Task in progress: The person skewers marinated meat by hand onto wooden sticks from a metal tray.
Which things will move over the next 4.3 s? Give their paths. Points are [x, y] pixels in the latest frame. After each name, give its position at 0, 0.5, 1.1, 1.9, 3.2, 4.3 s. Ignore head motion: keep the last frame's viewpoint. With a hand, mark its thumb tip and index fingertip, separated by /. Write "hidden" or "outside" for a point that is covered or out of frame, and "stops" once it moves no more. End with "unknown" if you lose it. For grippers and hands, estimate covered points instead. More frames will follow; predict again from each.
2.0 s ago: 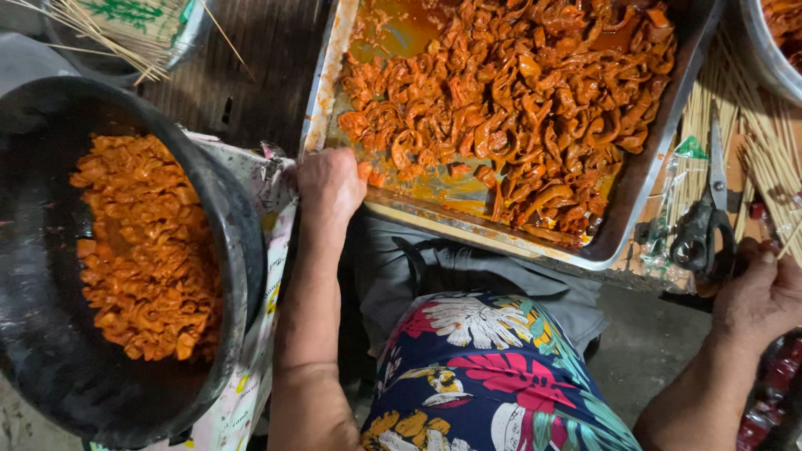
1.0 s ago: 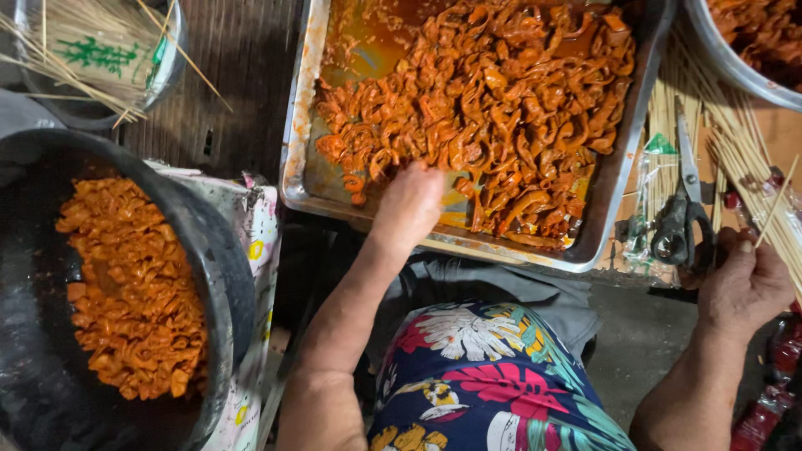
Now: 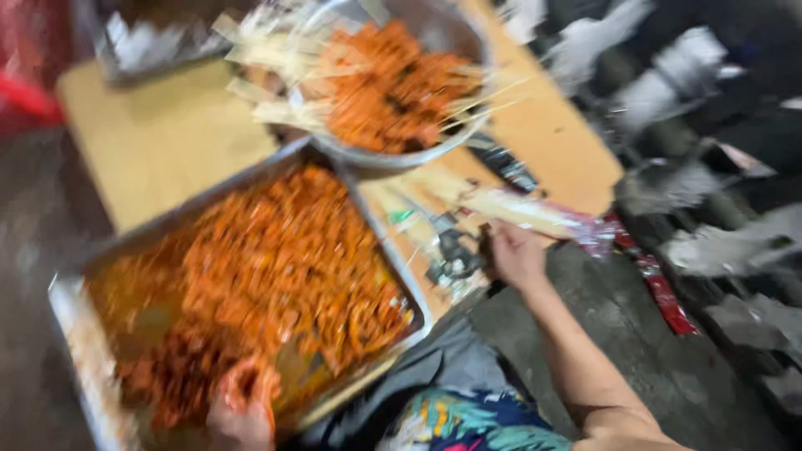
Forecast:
wooden skewer: [478, 209] [498, 220] [507, 234] hidden [329, 319] [297, 331]
left hand: [262, 372]/[254, 366] [370, 306]/[368, 302] [484, 327]/[484, 324] [463, 382]/[469, 385] [242, 306]/[246, 288] [116, 380]/[106, 368]
right hand: [497, 228]/[495, 221] [503, 231]/[496, 232] [515, 243]/[508, 249] [502, 241]/[502, 237] [364, 344]/[347, 331] [332, 358]/[320, 352]

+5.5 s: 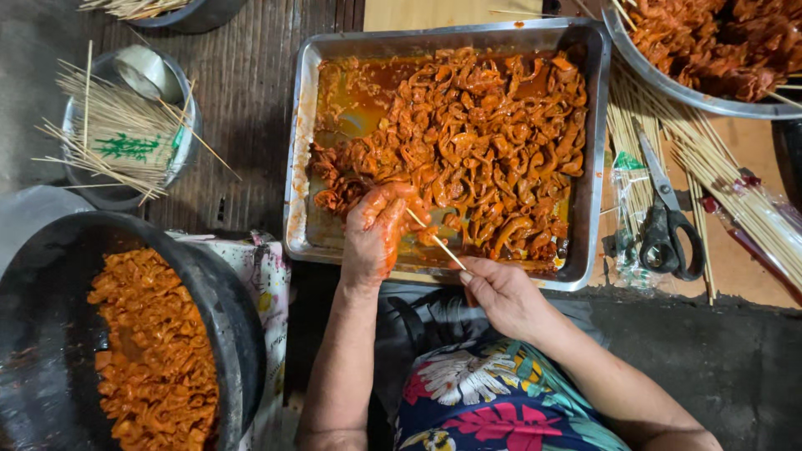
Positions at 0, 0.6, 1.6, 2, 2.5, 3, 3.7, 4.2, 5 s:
wooden skewer: [449, 253] [436, 259] [447, 276] [446, 277] [449, 276] [464, 273] [615, 242] [527, 243] [508, 257]
marinated meat piece: [422, 231] hidden [399, 224] [401, 227] [400, 229] [436, 234] [618, 251] [529, 247] [510, 261]
left hand: [400, 202]/[407, 191] [360, 220]/[365, 202] [381, 207]/[381, 191] [375, 216]/[380, 202] [378, 214]/[382, 200] [423, 229]/[429, 219] [563, 172]/[570, 169] [471, 182]/[477, 168] [462, 205]/[469, 188]
right hand: [465, 278]/[449, 269] [435, 263]/[421, 260] [449, 278]/[434, 289] [450, 280]/[435, 289] [452, 281]/[437, 288] [456, 268]/[445, 277] [623, 276]/[608, 287] [543, 277]/[535, 282] [526, 289]/[524, 302]

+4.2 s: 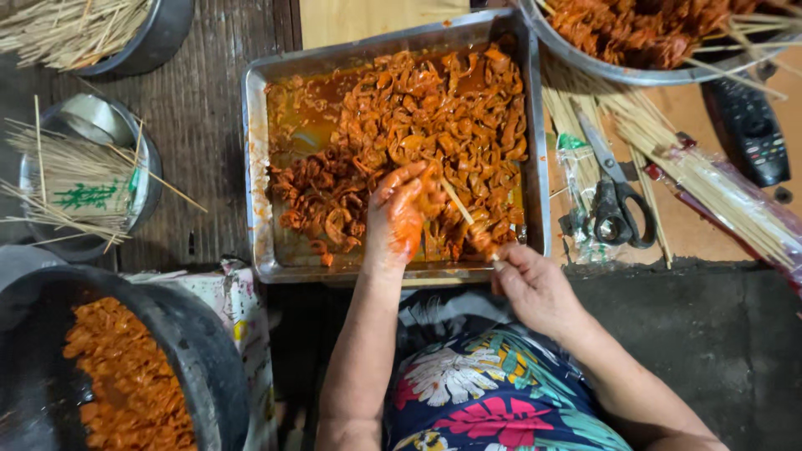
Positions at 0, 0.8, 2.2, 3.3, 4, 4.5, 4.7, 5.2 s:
wooden skewer: [479, 234] [461, 251] [456, 236] [403, 265] [402, 274] [406, 275] [408, 273] [402, 268]
marinated meat piece: [481, 238] [463, 255] [462, 244] [410, 272] [389, 264] [393, 269] [401, 270] [401, 271]
marinated meat strip: hidden hidden [328, 151] [338, 224] [338, 227] [354, 234] [350, 228] [343, 229]
left hand: [415, 183]/[420, 168] [409, 206]/[414, 189] [331, 154]/[331, 145] [329, 224]/[331, 208] [331, 236]/[331, 217] [353, 235]/[352, 219] [343, 225]/[332, 208] [328, 219]/[318, 206]
right hand: [498, 266]/[491, 272] [482, 279]/[482, 292] [481, 265]/[474, 260] [429, 293]/[422, 293] [407, 279]/[405, 290] [413, 283]/[409, 294] [419, 286]/[413, 292] [421, 288]/[412, 288]

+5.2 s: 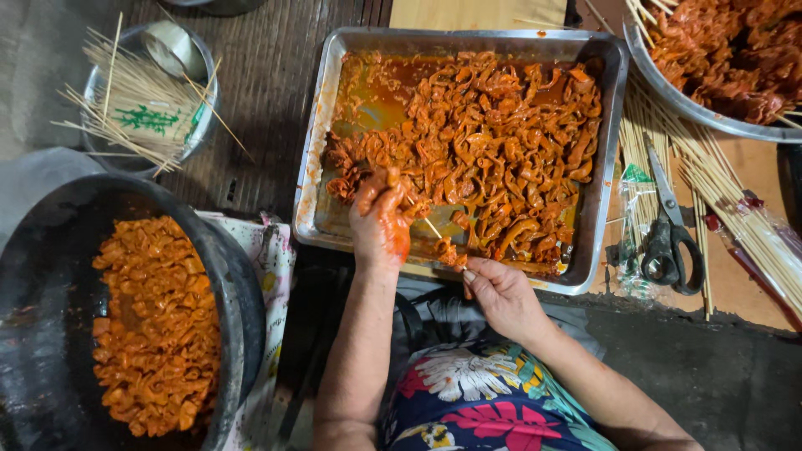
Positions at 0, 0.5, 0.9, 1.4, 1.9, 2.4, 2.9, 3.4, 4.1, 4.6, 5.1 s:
wooden skewer: [454, 253] [457, 250] [457, 255] [450, 259] [501, 239] [539, 217] [503, 229] [494, 236] [523, 214] [477, 222] [465, 241]
marinated meat piece: [452, 256] [456, 252] [456, 255] [446, 256] [498, 233] [537, 219] [500, 229] [491, 235] [524, 219] [479, 227] [465, 243]
marinated meat strip: [409, 200] [412, 201] [408, 205] [420, 215] [483, 207] [529, 197] [489, 208] [480, 217] [511, 195] [464, 203] [449, 223]
marinated meat strip: hidden hidden hidden hidden hidden hidden hidden hidden [429, 92] [416, 149] [409, 164]
left hand: [397, 186]/[391, 171] [402, 205]/[408, 185] [392, 205]/[399, 184] [406, 207]/[411, 197] [462, 175]/[465, 162] [474, 159]/[479, 147] [463, 172]/[472, 151] [452, 204]/[469, 170] [421, 101]/[422, 98] [405, 139]/[409, 118] [408, 154]/[398, 140]
right hand: [469, 276]/[458, 275] [473, 272]/[463, 267] [474, 275]/[465, 263] [463, 274]/[453, 273] [519, 273]/[509, 271] [554, 259]/[542, 259] [523, 269]/[515, 266] [523, 272]/[512, 269] [547, 263]/[537, 257] [506, 265]/[494, 261] [491, 280]/[479, 276]

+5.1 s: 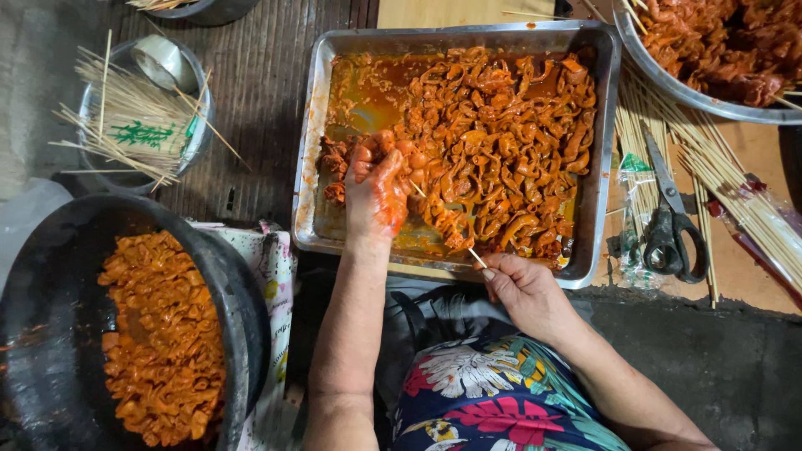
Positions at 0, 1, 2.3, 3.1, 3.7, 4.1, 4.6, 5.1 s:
wooden skewer: [460, 237] [436, 246] [436, 243] [439, 246] [436, 255] [435, 255] [430, 253] [429, 252]
marinated meat piece: [460, 238] [434, 246] [429, 239] [436, 244] [435, 256] [434, 256] [429, 255] [426, 252]
marinated meat strip: [442, 219] [418, 226] [417, 222] [422, 226] [418, 240] stops
marinated meat strip: [399, 163] [384, 184] [389, 194] [389, 220] [385, 214] [386, 218] [384, 216] [391, 220]
left hand: [397, 153]/[387, 139] [377, 180]/[358, 164] [370, 199]/[369, 180] [388, 227]/[393, 213] [363, 205]/[367, 196] [370, 206]/[376, 198] [376, 209]/[384, 201] [378, 209]/[378, 197]
right hand: [487, 273]/[476, 271] [462, 277]/[452, 279] [458, 270]/[445, 273] [466, 273]/[453, 275] [467, 281]/[457, 278] [467, 278]/[456, 282] [461, 279]/[448, 281] [458, 276]/[445, 278]

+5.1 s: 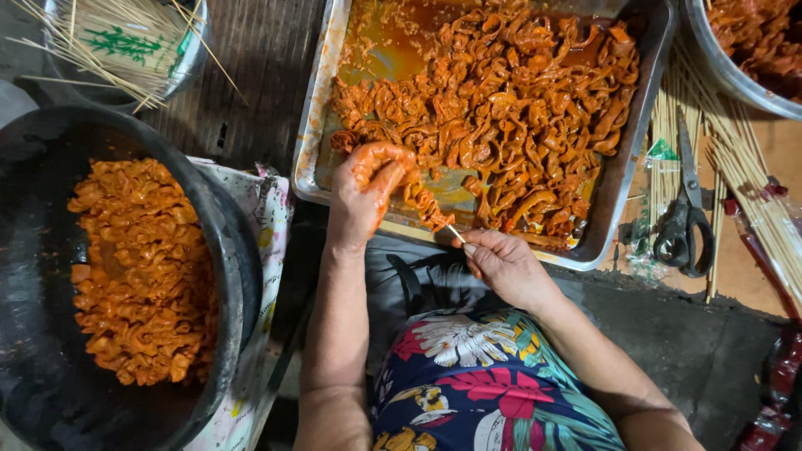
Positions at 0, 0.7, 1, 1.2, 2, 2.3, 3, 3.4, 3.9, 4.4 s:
wooden skewer: [441, 219] [468, 207] [524, 189] [534, 186] [514, 199] [517, 201] [480, 204] [474, 210] [456, 208] [491, 201]
marinated meat piece: [439, 219] [468, 209] [522, 190] [533, 188] [512, 203] [516, 204] [482, 208] [476, 214] [456, 208] [490, 206]
marinated meat strip: [426, 204] [454, 191] hidden hidden hidden hidden [469, 187] [463, 193] [445, 189] [480, 183]
marinated meat strip: [410, 179] [439, 171] hidden hidden hidden hidden [456, 168] [451, 174] [437, 174] [471, 164]
marinated meat piece: hidden hidden hidden hidden [413, 114] [407, 113] [430, 126] [435, 141] [429, 153] [463, 144]
left hand: [398, 165]/[400, 151] [413, 157]/[412, 142] [424, 88]/[436, 72] [438, 69]/[448, 62] [419, 123]/[421, 105] [408, 128]/[409, 110] [422, 112]/[427, 98] [426, 135]/[428, 121] [423, 145]/[421, 127] [402, 145]/[408, 140]
right hand: [469, 249]/[455, 249] [498, 244]/[487, 239] [542, 233]/[530, 226] [550, 230]/[538, 223] [533, 244]/[521, 235] [536, 246]/[525, 237] [508, 249]/[494, 242] [503, 254]/[488, 249] [484, 244]/[468, 243] [515, 246]/[497, 244]

